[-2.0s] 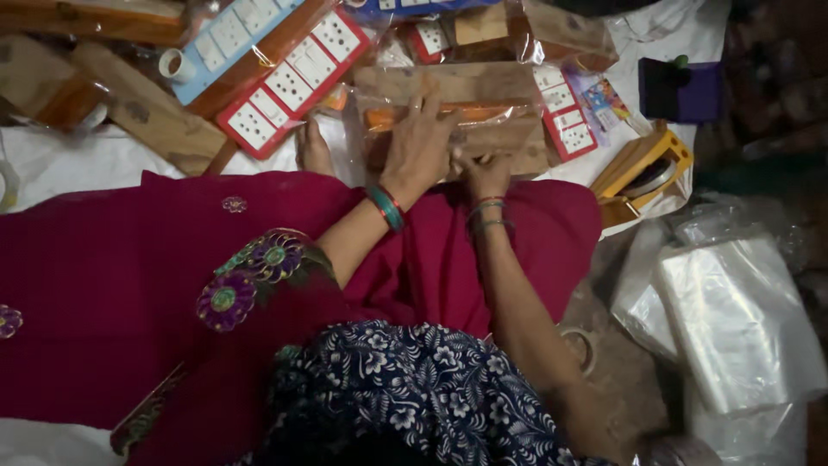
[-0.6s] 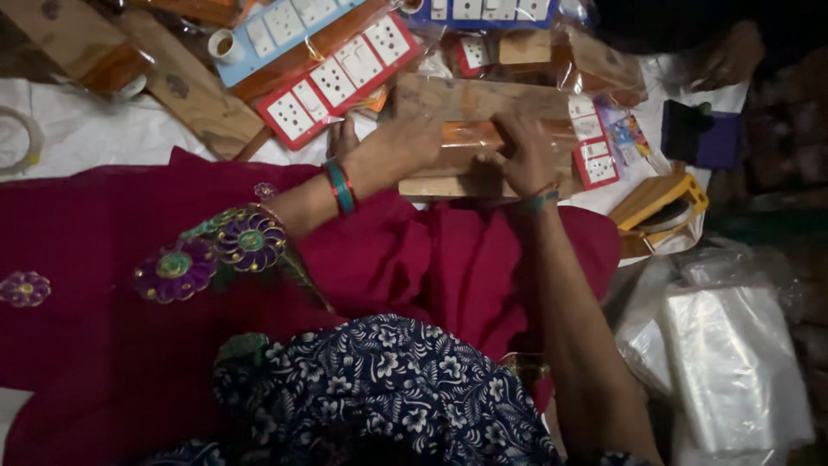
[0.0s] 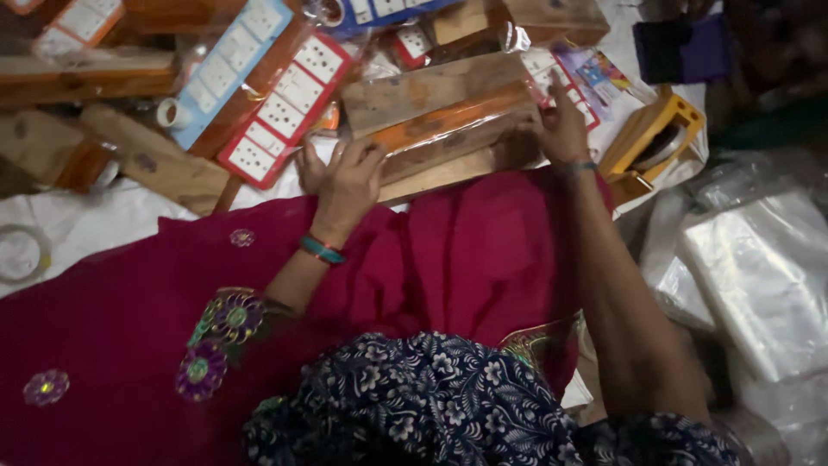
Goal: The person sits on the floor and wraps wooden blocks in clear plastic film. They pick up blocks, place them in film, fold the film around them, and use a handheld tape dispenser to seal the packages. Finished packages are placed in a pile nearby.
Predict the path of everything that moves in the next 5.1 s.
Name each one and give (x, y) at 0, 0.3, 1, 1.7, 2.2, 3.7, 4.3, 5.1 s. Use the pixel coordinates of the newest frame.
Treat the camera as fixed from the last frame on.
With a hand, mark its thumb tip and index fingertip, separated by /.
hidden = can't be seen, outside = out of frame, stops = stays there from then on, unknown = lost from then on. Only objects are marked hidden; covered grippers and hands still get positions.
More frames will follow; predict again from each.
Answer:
orange-sided wooden block in clear film: (442, 137) (445, 135) (439, 135) (445, 131) (451, 131) (400, 155) stops
left hand: (380, 163)/(383, 149) (383, 162)/(383, 154) (372, 158)/(368, 155) (386, 159)/(385, 149) (398, 158)/(400, 136) (450, 153)/(446, 111) (460, 148)/(452, 121) (454, 162)/(450, 108)
right hand: (513, 121)/(545, 62) (696, 153)/(711, 148) (622, 201)/(614, 211) (580, 135)/(576, 132) (420, 147)/(432, 137) (637, 153)/(660, 155) (794, 99)/(733, 114) (629, 220)/(594, 267)

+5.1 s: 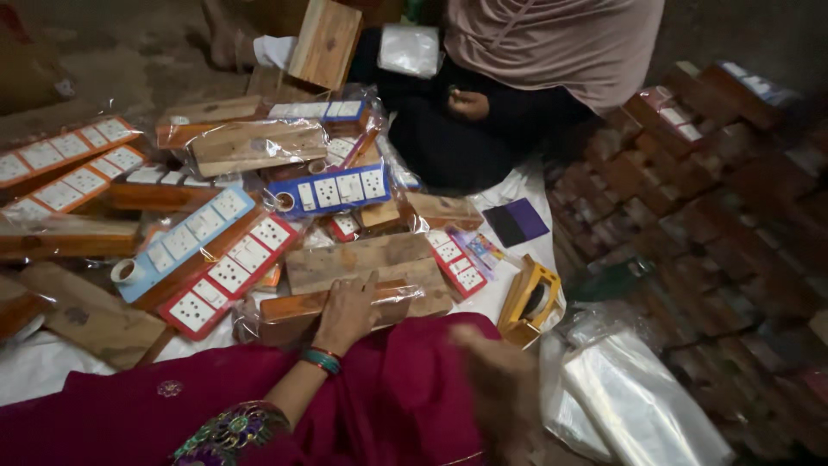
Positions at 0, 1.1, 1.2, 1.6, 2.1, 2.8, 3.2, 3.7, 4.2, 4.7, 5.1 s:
left hand: (377, 313)/(373, 270) (377, 314)/(370, 269) (379, 314)/(370, 269) (377, 312)/(370, 267) (375, 312)/(369, 270) (372, 313)/(365, 268) (371, 314)/(365, 268) (378, 310)/(372, 268) (376, 301)/(391, 263) (384, 299)/(391, 279) (318, 335)/(323, 283)
right hand: (503, 347)/(488, 390) (403, 342)/(410, 377) (405, 342)/(413, 377) (406, 342)/(413, 376) (503, 326)/(489, 342) (553, 294)/(551, 298) (529, 338)/(524, 346) (524, 313)/(524, 326) (396, 283)/(398, 282) (385, 293)/(403, 301) (403, 311)/(426, 291)

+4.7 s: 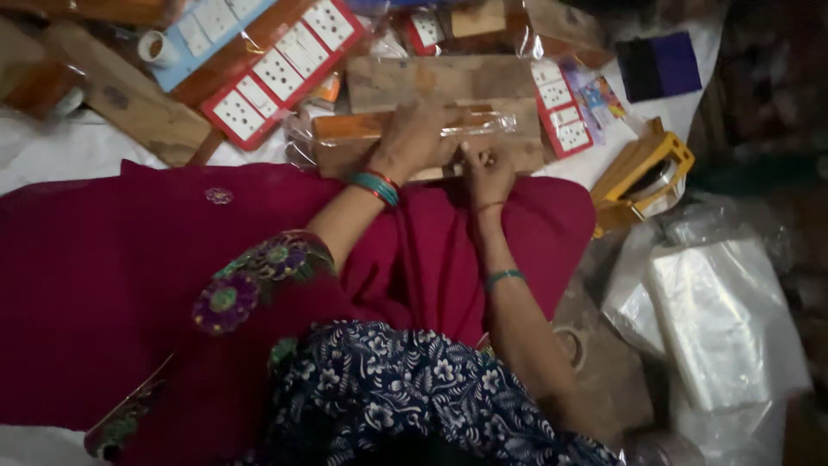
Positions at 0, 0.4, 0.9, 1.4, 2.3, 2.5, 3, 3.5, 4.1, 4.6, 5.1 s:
orange-sided wooden block in clear film: (405, 138) (408, 143) (416, 145) (478, 185) (569, 95) (568, 89) (559, 90) (518, 105) (533, 103) (540, 99) (527, 101)
left hand: (461, 143)/(475, 118) (379, 171)/(390, 108) (382, 141)/(403, 122) (529, 196)/(534, 118) (565, 91)/(598, 59) (564, 87)/(596, 55) (541, 76)/(540, 69) (529, 69)/(542, 62) (580, 112)/(619, 46) (614, 95)/(629, 81) (637, 39)/(630, 29)
right hand: (462, 136)/(482, 149) (478, 160)/(512, 142) (446, 185)/(499, 141) (458, 186)/(461, 170) (546, 128)/(626, 41) (557, 128)/(579, 52) (564, 91)/(560, 64) (574, 82)/(577, 53) (507, 133)/(522, 103) (499, 118)/(524, 83) (505, 130)/(546, 84)

